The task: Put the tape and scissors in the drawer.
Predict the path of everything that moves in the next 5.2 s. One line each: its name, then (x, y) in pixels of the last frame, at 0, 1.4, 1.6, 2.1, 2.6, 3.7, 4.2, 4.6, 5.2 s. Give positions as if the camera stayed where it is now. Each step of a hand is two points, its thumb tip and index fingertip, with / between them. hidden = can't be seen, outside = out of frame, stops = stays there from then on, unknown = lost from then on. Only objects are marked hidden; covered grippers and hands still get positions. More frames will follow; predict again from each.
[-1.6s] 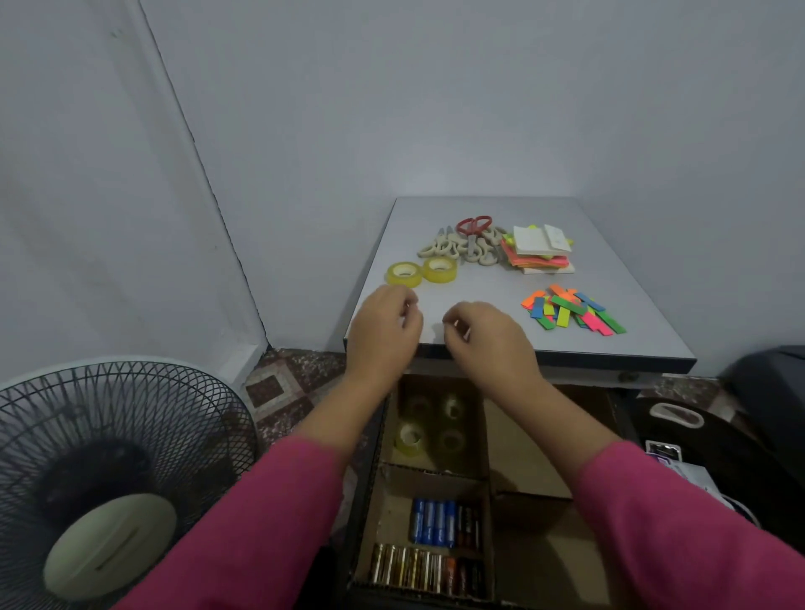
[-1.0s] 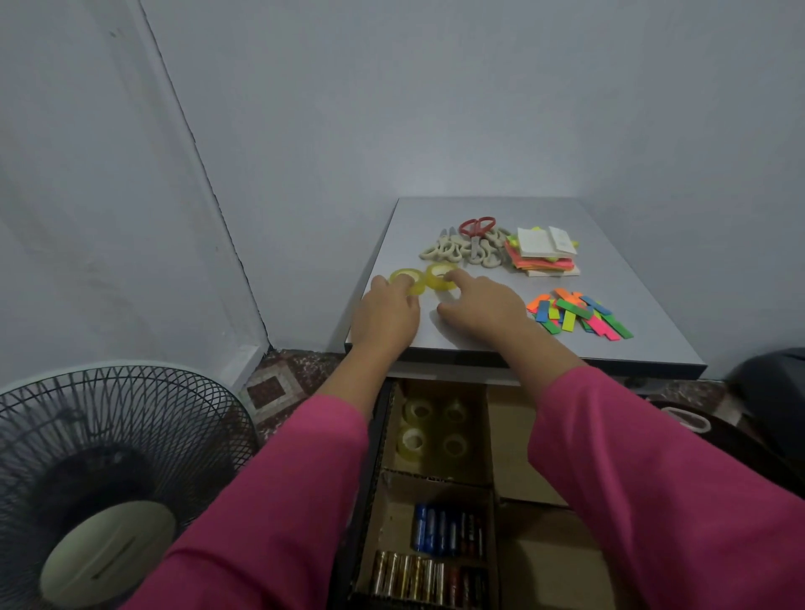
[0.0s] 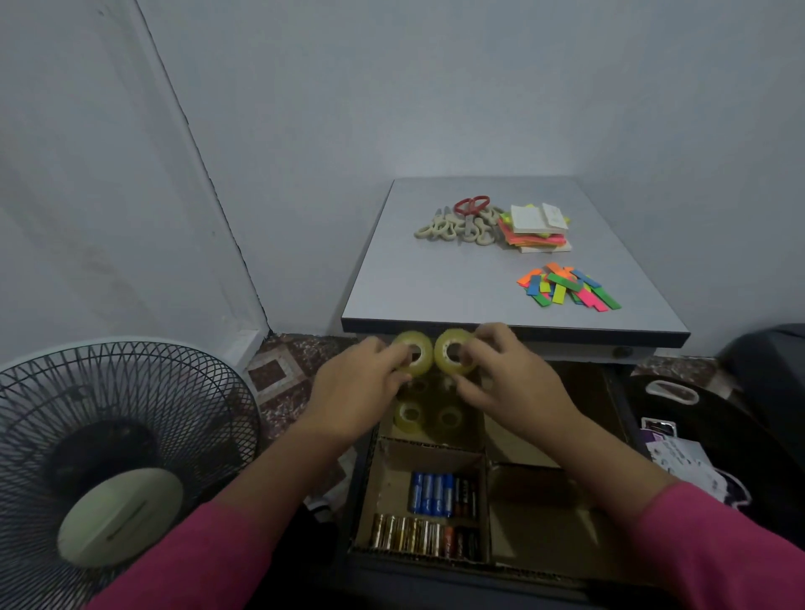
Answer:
yellowish tape roll: (413, 352) (409, 435) stops
yellowish tape roll: (454, 351) (446, 439) stops
cream-handled scissors: (492, 216) (492, 216) (492, 216) (492, 216) (492, 216) (492, 216) (489, 216) (496, 238) (499, 243)
cream-handled scissors: (431, 226) (431, 226) (431, 226) (431, 226) (431, 226) (432, 220) (427, 228) (423, 252) (417, 268)
red-handled scissors: (472, 208) (472, 208) (472, 208) (472, 208) (472, 208) (463, 207) (458, 217) (454, 238) (452, 247)
cream-handled scissors: (477, 231) (477, 231) (477, 231) (477, 231) (477, 231) (473, 224) (475, 236) (469, 260) (460, 273)
cream-handled scissors: (449, 228) (449, 228) (449, 228) (449, 228) (449, 228) (444, 224) (440, 233) (437, 258) (436, 272)
left hand: (411, 367)/(408, 357) (401, 414)/(414, 409) (399, 418)/(413, 414) (427, 349)/(425, 354) (429, 261)/(419, 241) (432, 236)/(439, 230) (428, 245)/(433, 238) (425, 270)/(429, 264) (420, 278)/(417, 250)
right hand: (451, 384)/(462, 367) (451, 421)/(443, 412) (449, 421)/(438, 410) (443, 373)/(441, 371) (449, 266)/(458, 238) (458, 239)/(454, 224) (453, 250)/(450, 229) (452, 279)/(446, 249) (453, 275)/(451, 251)

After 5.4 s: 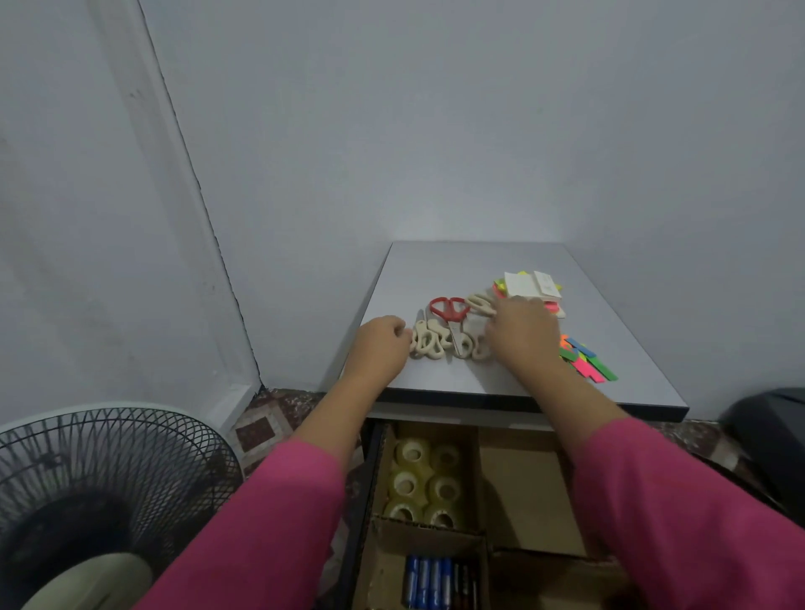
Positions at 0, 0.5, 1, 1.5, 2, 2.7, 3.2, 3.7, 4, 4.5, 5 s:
cream-handled scissors: (483, 306) (486, 306) (474, 299) (473, 303) (509, 400) (502, 499) (502, 506) stops
cream-handled scissors: (418, 335) (418, 329) (420, 330) (416, 322) (467, 422) (456, 479) (466, 482) (532, 530) (527, 528) (518, 524) (520, 522)
left hand: (405, 328)/(409, 333) (417, 326)/(407, 345) (415, 316)/(407, 331) (417, 307)/(415, 318) (462, 417)/(463, 406) (454, 479)/(456, 472) (454, 472)/(473, 468) (525, 496)/(525, 500) (518, 514)/(521, 504) (483, 450)/(497, 437) (482, 447)/(495, 439)
right hand: (501, 316)/(500, 309) (520, 314)/(518, 315) (491, 304)/(502, 303) (491, 312)/(500, 317) (532, 426)/(532, 417) (509, 522)/(522, 510) (567, 492)/(560, 495) (576, 481)/(565, 476) (571, 488)/(565, 500) (551, 511)/(556, 515) (527, 531)/(536, 524)

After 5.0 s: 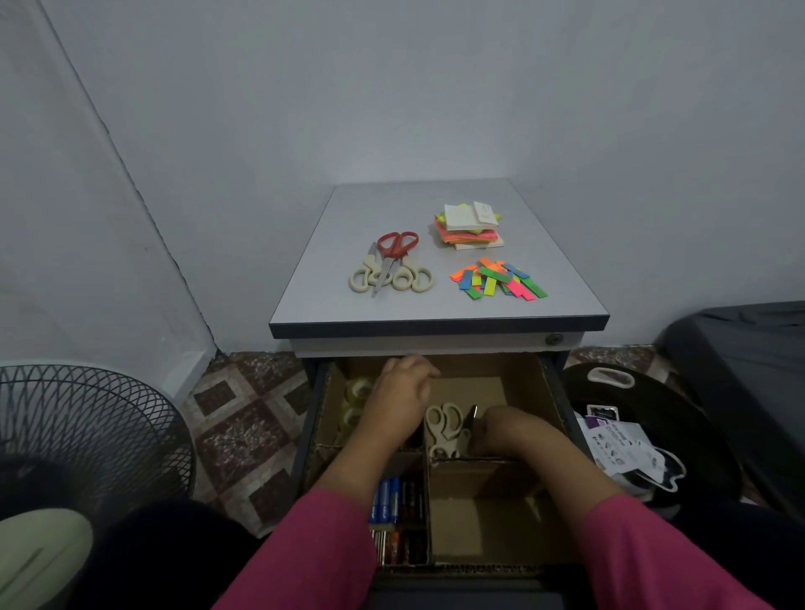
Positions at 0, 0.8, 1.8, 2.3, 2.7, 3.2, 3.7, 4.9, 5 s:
red-handled scissors: (394, 252) (394, 252) (394, 252) (399, 245) (392, 224) (418, 272) (443, 385) (485, 404) (485, 404)
cream-handled scissors: (411, 275) (411, 275) (412, 274) (410, 272) (414, 267) (466, 337) (519, 408) (513, 424) (511, 432)
left hand: (425, 374)/(438, 366) (425, 375)/(438, 368) (371, 255)/(378, 266) (377, 266)/(376, 269) (385, 272)/(381, 277) (385, 343)/(386, 341) (393, 423)/(398, 423) (459, 380)/(462, 385) (452, 373)/(455, 377)
right hand: (468, 444)/(478, 439) (475, 436)/(479, 440) (420, 275)/(424, 262) (412, 281)/(427, 274) (409, 278)/(428, 275) (479, 372)/(478, 314) (535, 438)/(526, 383) (507, 429)/(514, 419) (510, 434)/(515, 427)

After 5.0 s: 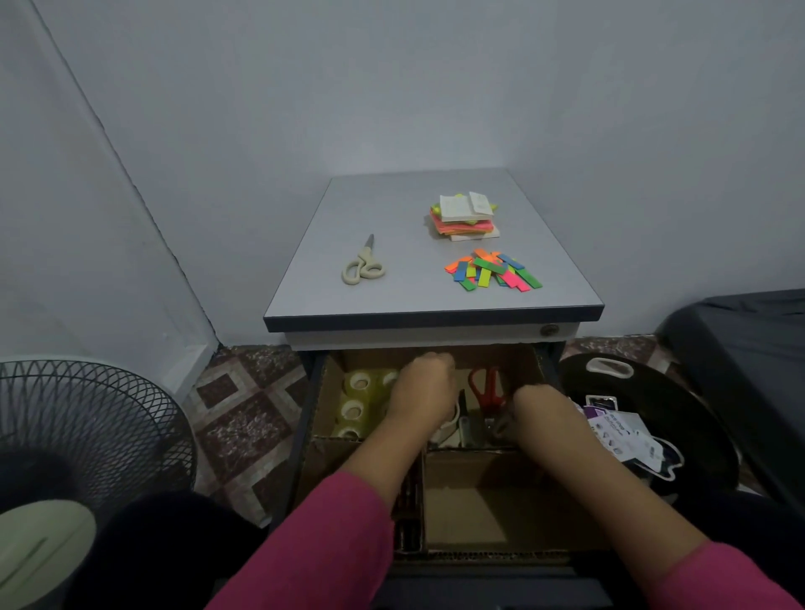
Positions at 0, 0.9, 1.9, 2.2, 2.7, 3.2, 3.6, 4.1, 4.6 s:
cream-handled scissors: (365, 263) (365, 263) (365, 263) (365, 263) (365, 261) (366, 275) (432, 388) (490, 425) (485, 426)
left hand: (448, 365)/(450, 369) (453, 368)/(457, 369) (456, 367)/(458, 369) (443, 345)/(447, 345) (338, 259)/(342, 274) (342, 279)/(336, 282) (409, 390)/(413, 397) (471, 404)/(467, 405) (470, 419)/(466, 416)
right hand: (505, 424)/(510, 418) (493, 421)/(495, 417) (493, 411)/(491, 405) (479, 362)/(476, 350) (444, 278)/(435, 274) (449, 293)/(437, 287) (502, 366)/(495, 358) (509, 370)/(501, 364) (507, 370)/(499, 363)

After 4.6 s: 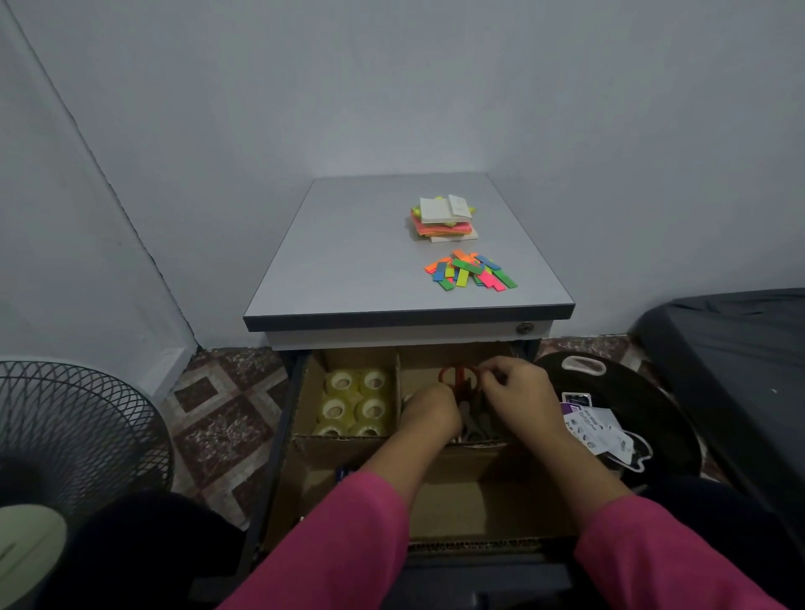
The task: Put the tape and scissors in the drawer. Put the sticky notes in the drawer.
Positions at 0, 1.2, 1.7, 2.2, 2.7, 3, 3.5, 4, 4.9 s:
cream-handled scissors: (463, 421) (447, 423) (458, 389) (455, 394) (455, 395) stops
stack of colorful sticky note pads: (443, 224) (443, 224) (443, 224) (443, 224) (443, 224) (443, 224) (443, 224) (437, 221) (366, 263)
white sticky note pad: (445, 209) (445, 209) (445, 209) (445, 209) (445, 209) (445, 209) (445, 209) (440, 210) (374, 253)
left hand: (449, 416)/(445, 413) (373, 364)/(378, 366) (371, 367)/(377, 372) (372, 367)/(379, 372) (376, 363)/(382, 366) (392, 354)/(394, 361) (368, 246)/(367, 248) (356, 237)/(362, 230) (338, 227)/(340, 223)
right hand: (484, 368)/(477, 361) (474, 400)/(449, 383) (454, 419)/(466, 403) (456, 411)/(457, 376) (453, 398)/(455, 384) (438, 366)/(435, 368) (465, 217)/(461, 218) (453, 204)/(469, 219) (375, 239)/(375, 236)

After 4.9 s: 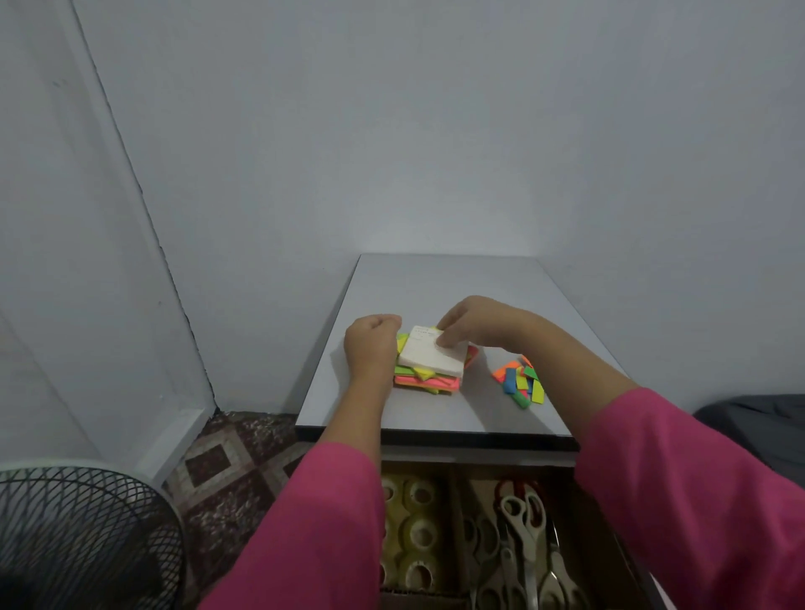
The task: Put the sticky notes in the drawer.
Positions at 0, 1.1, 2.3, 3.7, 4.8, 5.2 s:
white sticky note pad: (434, 351) (481, 325) outside outside stops
yellow sticky note pad: hidden (422, 339) outside outside stops
left hand: (398, 321)/(401, 318) (401, 313)/(403, 315) outside outside outside outside
right hand: (438, 339)/(436, 331) (499, 312)/(514, 314) outside outside outside outside

